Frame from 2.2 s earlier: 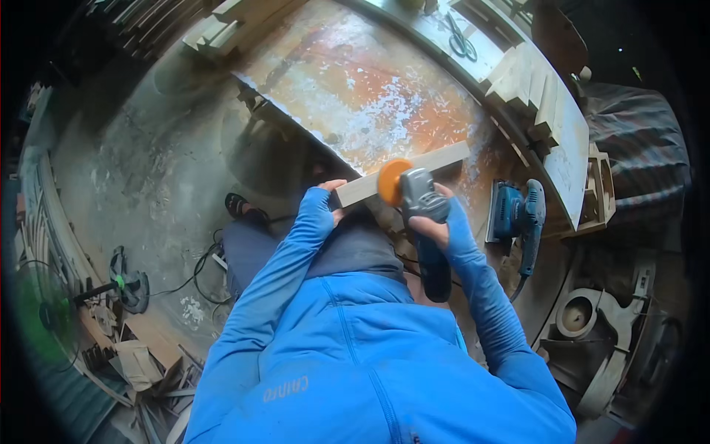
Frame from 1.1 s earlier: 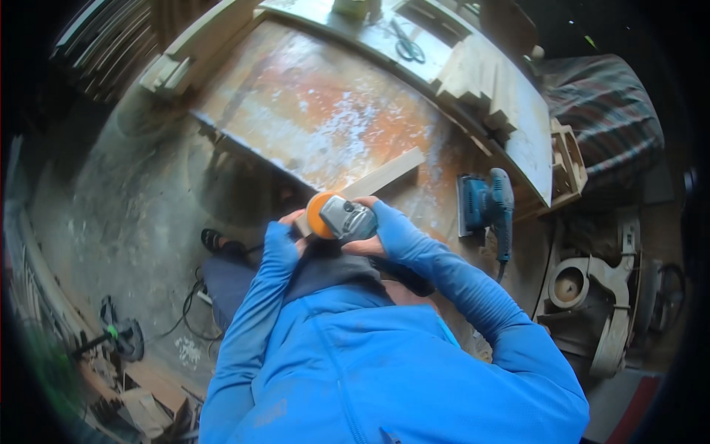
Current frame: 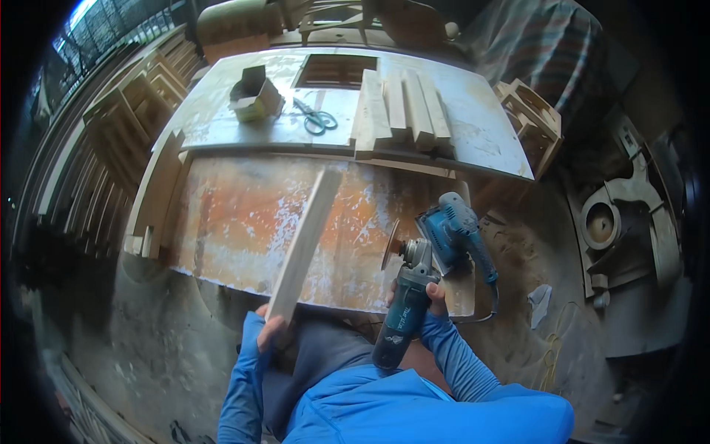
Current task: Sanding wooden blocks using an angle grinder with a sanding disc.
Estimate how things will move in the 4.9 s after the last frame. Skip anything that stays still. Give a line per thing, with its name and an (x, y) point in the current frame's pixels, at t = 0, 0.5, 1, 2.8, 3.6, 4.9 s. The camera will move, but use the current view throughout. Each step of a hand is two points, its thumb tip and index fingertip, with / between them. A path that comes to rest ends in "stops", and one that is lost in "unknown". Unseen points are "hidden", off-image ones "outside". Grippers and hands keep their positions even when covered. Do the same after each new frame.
angle grinder with orange sanding disc: (408, 300) (413, 308) (393, 303) (370, 306) (329, 330) (332, 333)
long pale wooden block: (303, 246) (405, 97) stops
long pale wooden block: hidden hidden (141, 198) (293, 278) (308, 298) (310, 300)
left hand: (280, 318)/(284, 310) (349, 185)/(328, 138) (156, 261)/(128, 259) (291, 316)/(276, 306) (306, 335)/(291, 322) (301, 340)/(285, 326)
right hand: (433, 284)/(397, 283) (440, 295)/(405, 289) (418, 266)/(383, 273) (359, 299)/(359, 278) (313, 350)/(310, 302) (318, 354)/(315, 305)

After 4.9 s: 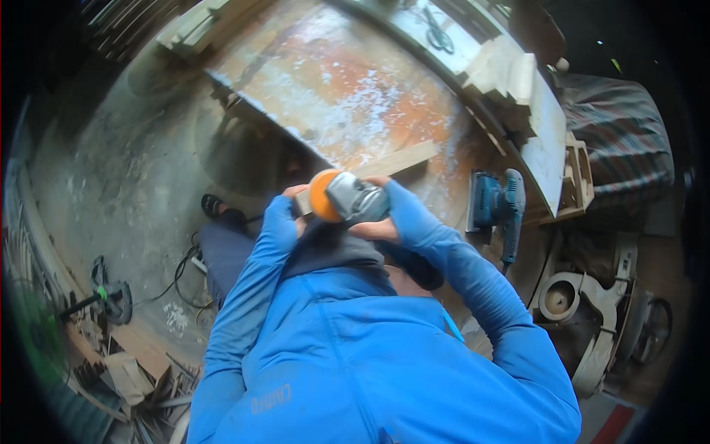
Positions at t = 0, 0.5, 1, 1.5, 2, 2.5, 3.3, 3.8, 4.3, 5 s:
angle grinder with orange sanding disc: (375, 220) (447, 204) (434, 217) (386, 216) (468, 191) (440, 212) (462, 197) (436, 205) (432, 172) (429, 140)
long pale wooden block: (371, 174) (366, 177) (366, 179) (369, 173) (366, 179) (363, 181) (346, 166) (329, 132) (348, 126) (342, 121)
left hand: (315, 213)/(308, 190) (312, 217)/(310, 191) (315, 219)/(311, 192) (313, 221)/(308, 197) (309, 220)/(305, 194) (305, 220)/(300, 194) (288, 204)/(279, 182) (297, 200)/(277, 170) (398, 257)/(390, 197) (315, 176)/(304, 139)
right hand: (354, 234)/(367, 184) (429, 190)/(438, 167) (417, 205)/(430, 177) (362, 226)/(371, 179) (452, 164)/(454, 162) (420, 200)/(433, 174) (471, 175)/(457, 170) (425, 199)/(440, 166) (414, 181)/(398, 180) (418, 169)/(444, 148)

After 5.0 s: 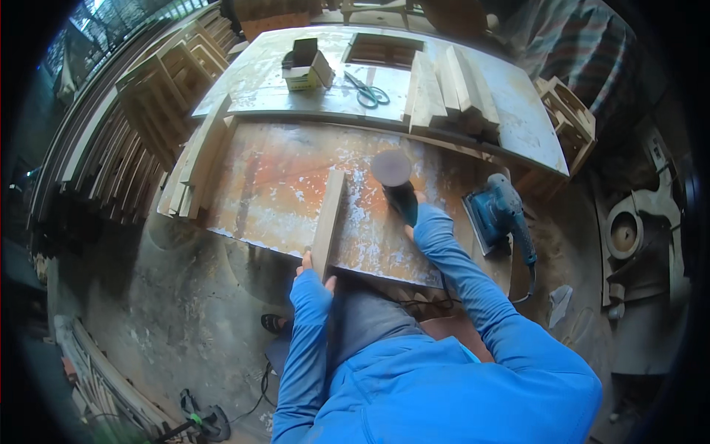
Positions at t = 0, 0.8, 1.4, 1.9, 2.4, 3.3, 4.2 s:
long pale wooden block: (327, 224) (441, 168) (516, 141) (503, 119) (490, 116) hidden hidden
long pale wooden block: (427, 89) (427, 89) (427, 89) (427, 89) (427, 89) (449, 67) (497, 105)
left hand: (330, 277)/(306, 254) (422, 281)/(418, 238) (390, 255)/(384, 243) (394, 262)/(392, 251) stops
right hand: (410, 228)/(423, 196) (423, 251)/(445, 207) (513, 148)/(518, 148) (509, 135)/(513, 135) (518, 109)/(524, 102) (456, 84)/(468, 63) (493, 103)/(497, 103)

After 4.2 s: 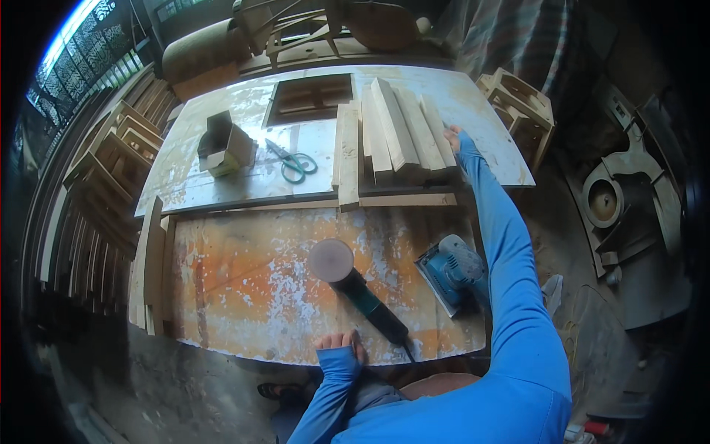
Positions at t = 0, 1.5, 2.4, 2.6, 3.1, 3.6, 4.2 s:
long pale wooden block: (394, 124) (394, 124) (394, 124) (394, 124) (394, 124) (394, 124) (416, 106)
long pale wooden block: (437, 131) (467, 120) (441, 138) (433, 143) (433, 143) (433, 143) hidden
long pale wooden block: (348, 155) (348, 155) (348, 155) (340, 143) (347, 139) (341, 146) (341, 146)
right hand: (432, 130)/(438, 127) (465, 147)/(479, 125) (381, 126)/(389, 101) (316, 175)/(328, 145) (333, 182)/(339, 157) (348, 165)/(352, 135) (429, 130)/(441, 115)

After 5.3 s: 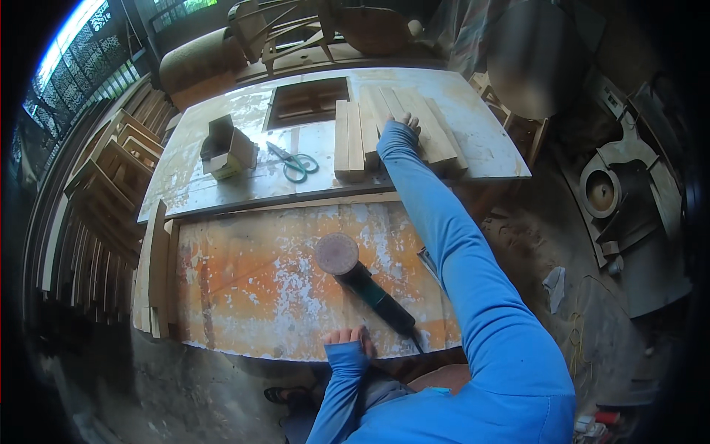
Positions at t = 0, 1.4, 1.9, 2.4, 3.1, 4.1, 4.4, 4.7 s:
angle grinder with orange sanding disc: (367, 290) (367, 290) (367, 290) (364, 276) (363, 281) (361, 269) (371, 263) (377, 263)
long pale wooden block: (154, 253) (154, 253) (154, 253) (154, 253) (148, 256) (273, 330) (290, 328) (301, 321)
left hand: (369, 338)/(364, 328) (379, 333)/(376, 322) (371, 338)/(366, 328) (284, 328)/(273, 317) (174, 278)/(158, 282) (289, 338)/(295, 338) (314, 345)/(285, 337) (315, 343)/(299, 335)
right hand: (388, 123)/(403, 112) (487, 122)/(485, 118) (448, 198)/(478, 162) (379, 290)/(386, 250) (380, 295)/(383, 258) (381, 275)/(383, 242) (383, 269)/(385, 239) (386, 269)/(383, 244)

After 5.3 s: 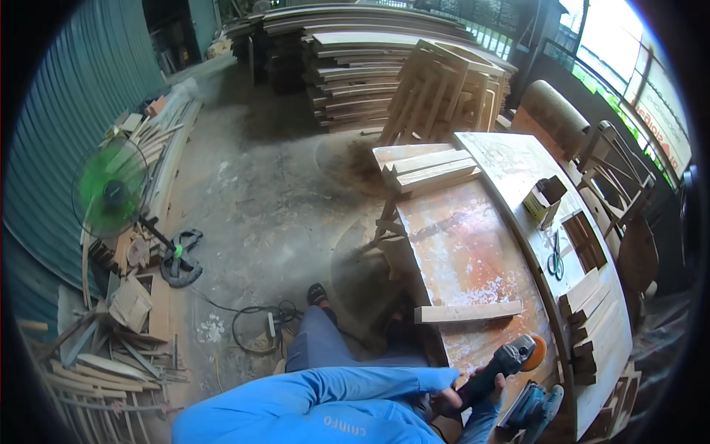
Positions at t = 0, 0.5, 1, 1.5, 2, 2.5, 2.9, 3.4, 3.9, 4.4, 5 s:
angle grinder with orange sanding disc: (489, 377) (489, 371) (478, 370) (468, 364) (478, 378) (479, 378) (474, 378) (475, 375) (486, 384) (479, 377) (482, 376)
left hand: (454, 405)/(464, 385) (465, 399)/(476, 369) (477, 367)/(483, 366) (465, 362)/(472, 361) (477, 370)/(484, 374) (478, 371)/(479, 374) (470, 368)/(472, 377) (475, 365)/(475, 374) (458, 373)/(456, 354) (463, 410)/(464, 388) (461, 409)/(469, 391)
right hand: (501, 376)/(488, 366) (501, 360)/(491, 357) (478, 367)/(483, 356) (469, 361)/(480, 355) (478, 373)/(486, 364) (479, 373)/(485, 361) (474, 373)/(489, 364) (481, 369)/(494, 360) (512, 369)/(498, 359) (488, 363)/(512, 354) (504, 364)/(479, 356)

